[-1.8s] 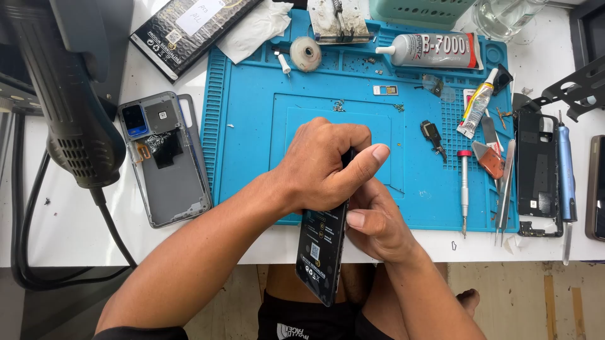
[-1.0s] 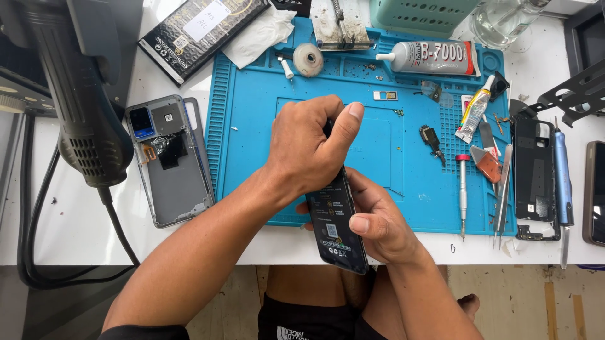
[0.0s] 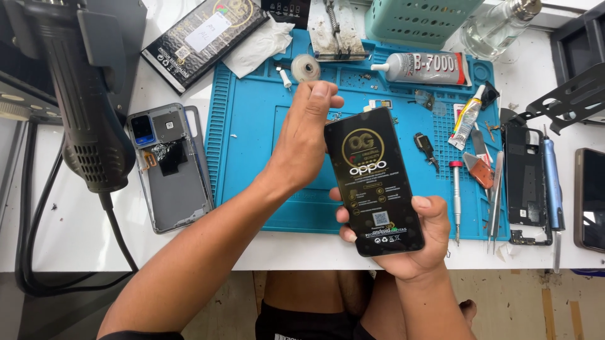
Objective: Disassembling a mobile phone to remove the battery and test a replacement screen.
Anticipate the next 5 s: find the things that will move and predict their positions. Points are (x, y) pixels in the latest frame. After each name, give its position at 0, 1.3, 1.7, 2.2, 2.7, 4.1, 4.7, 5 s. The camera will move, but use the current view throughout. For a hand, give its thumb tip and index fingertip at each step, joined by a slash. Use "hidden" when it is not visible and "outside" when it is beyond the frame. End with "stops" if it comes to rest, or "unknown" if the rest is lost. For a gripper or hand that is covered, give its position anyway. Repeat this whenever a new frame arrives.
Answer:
Oppo phone with exposed battery: (373, 181) (377, 178) (381, 180) (379, 181) (369, 168) stops
left hand: (318, 87)/(340, 94) (372, 186)/(405, 172) (375, 190)/(408, 179) (376, 189)/(406, 179) (370, 158)/(414, 151) (374, 182)/(412, 147) stops
right hand: (415, 199)/(358, 165) (399, 224)/(439, 179) (390, 220)/(429, 183) (388, 221)/(425, 185) (403, 221)/(408, 188) (413, 218)/(413, 191) stops

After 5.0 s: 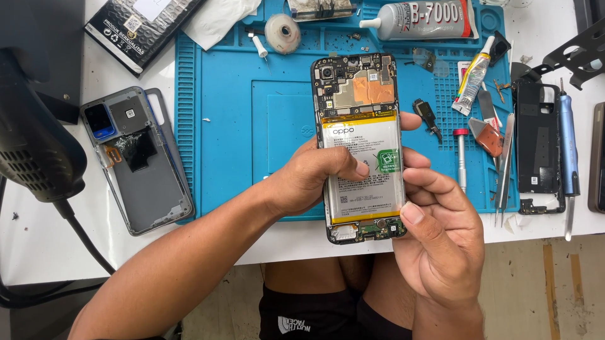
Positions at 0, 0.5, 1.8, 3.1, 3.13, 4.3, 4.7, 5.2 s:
Oppo phone with exposed battery: (359, 149) (362, 151) (358, 146) (333, 123) (334, 122) (349, 136) (358, 146) (445, 138)
silver metal tweezers: (506, 167) (506, 167) (506, 167) (546, 190) (569, 184) (473, 223) (438, 247) (562, 166)
left hand: (363, 170)/(410, 121) (360, 155)/(403, 125) (360, 166)/(405, 123) (330, 124)/(369, 101) (331, 124)/(370, 101) (346, 137)/(395, 123) (354, 147)/(401, 131) (380, 125)/(363, 194)
right hand: (410, 209)/(409, 175) (423, 200)/(410, 163) (408, 201)/(400, 168) (543, 200)/(541, 205) (549, 208)/(543, 208) (392, 213)/(414, 173) (398, 191)/(392, 186) (467, 144)/(476, 126)

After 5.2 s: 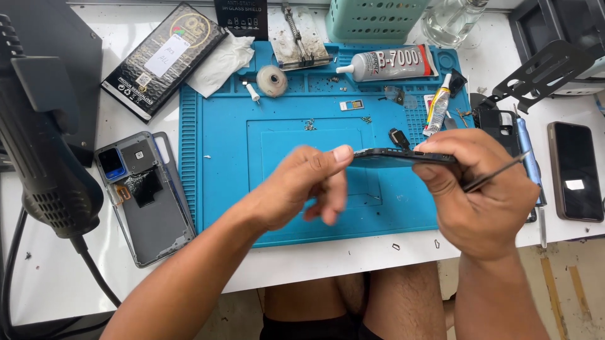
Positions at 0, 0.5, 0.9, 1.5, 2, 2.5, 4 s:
Oppo phone with exposed battery: (405, 159) (363, 189) (349, 184) (339, 187) (342, 193) stops
silver metal tweezers: (492, 176) (452, 177) (453, 171) (444, 216) (474, 227) (483, 269) (483, 260)
left hand: (349, 151)/(341, 211) (363, 210)/(397, 153) (350, 200)/(382, 153) (346, 209)/(369, 154) (355, 211)/(371, 164) (362, 213)/(382, 170) (359, 216)/(383, 171)
right hand: (422, 162)/(428, 148) (384, 187)/(379, 176) (385, 181)/(381, 149) (396, 208)/(391, 194) (407, 213)/(407, 201) (438, 256)/(457, 244) (404, 241)/(424, 229)

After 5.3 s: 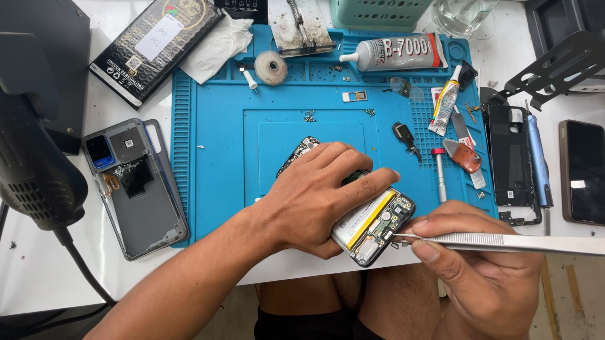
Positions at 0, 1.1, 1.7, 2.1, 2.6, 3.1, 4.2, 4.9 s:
Oppo phone with exposed battery: (347, 201) (350, 210) (351, 212) (353, 212) (351, 209) (350, 203) (347, 203) (348, 209)
silver metal tweezers: (501, 243) (498, 226) (496, 215) (499, 216) (509, 265) (505, 293) (511, 242) (506, 216)
left hand: (365, 227)/(394, 180) (365, 242)/(397, 190) (367, 246)/(400, 194) (364, 247)/(400, 195) (362, 239)/(398, 190) (361, 232)/(394, 179) (362, 234)/(393, 183) (363, 238)/(395, 191)
right hand: (417, 244)/(420, 226) (418, 249)/(413, 238) (424, 253)/(411, 235) (428, 251)/(416, 234) (418, 250)/(426, 233) (427, 257)/(436, 243) (428, 247)/(432, 230) (431, 243)/(422, 231)

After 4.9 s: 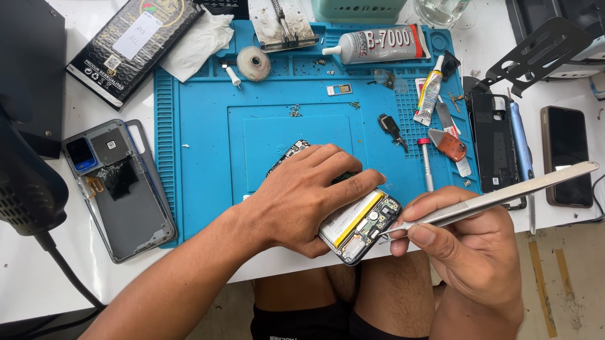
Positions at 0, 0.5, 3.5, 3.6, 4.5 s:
Oppo phone with exposed battery: (336, 201) (337, 204) (343, 184) (342, 187) (336, 186)
silver metal tweezers: (488, 200) (475, 201) hidden (442, 204) (501, 227)
left hand: (352, 229)/(381, 181) (351, 234)/(385, 184) (362, 208)/(380, 161) (361, 220)/(380, 165) (348, 216)/(377, 163)

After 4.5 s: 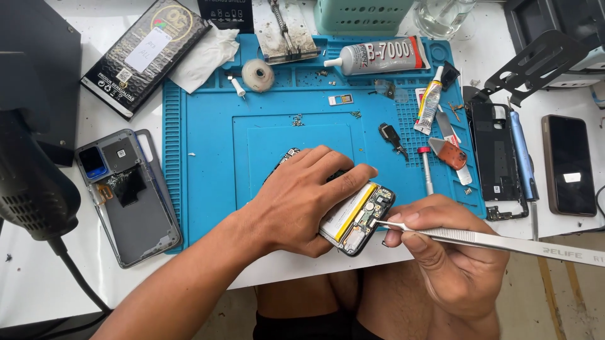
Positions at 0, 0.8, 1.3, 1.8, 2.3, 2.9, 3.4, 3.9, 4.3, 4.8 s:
Oppo phone with exposed battery: (334, 198) (335, 208) (337, 210) (336, 204) (337, 207) stops
silver metal tweezers: (493, 242) (487, 220) (479, 210) (494, 277) (495, 224) (484, 216) (493, 222) (496, 263) (498, 259) (497, 248)
left hand: (346, 228)/(374, 176) (348, 240)/(381, 190) (352, 239)/(382, 192) (345, 235)/(377, 183) (351, 239)/(379, 187) stops
right hand: (408, 236)/(407, 224) (416, 243)/(405, 229) (416, 238)/(402, 228) (410, 247)/(408, 237) (417, 239)/(403, 226) (420, 238)/(404, 225) (427, 240)/(415, 229) (442, 264)/(431, 250) (429, 257)/(421, 242) (419, 248)/(407, 236)

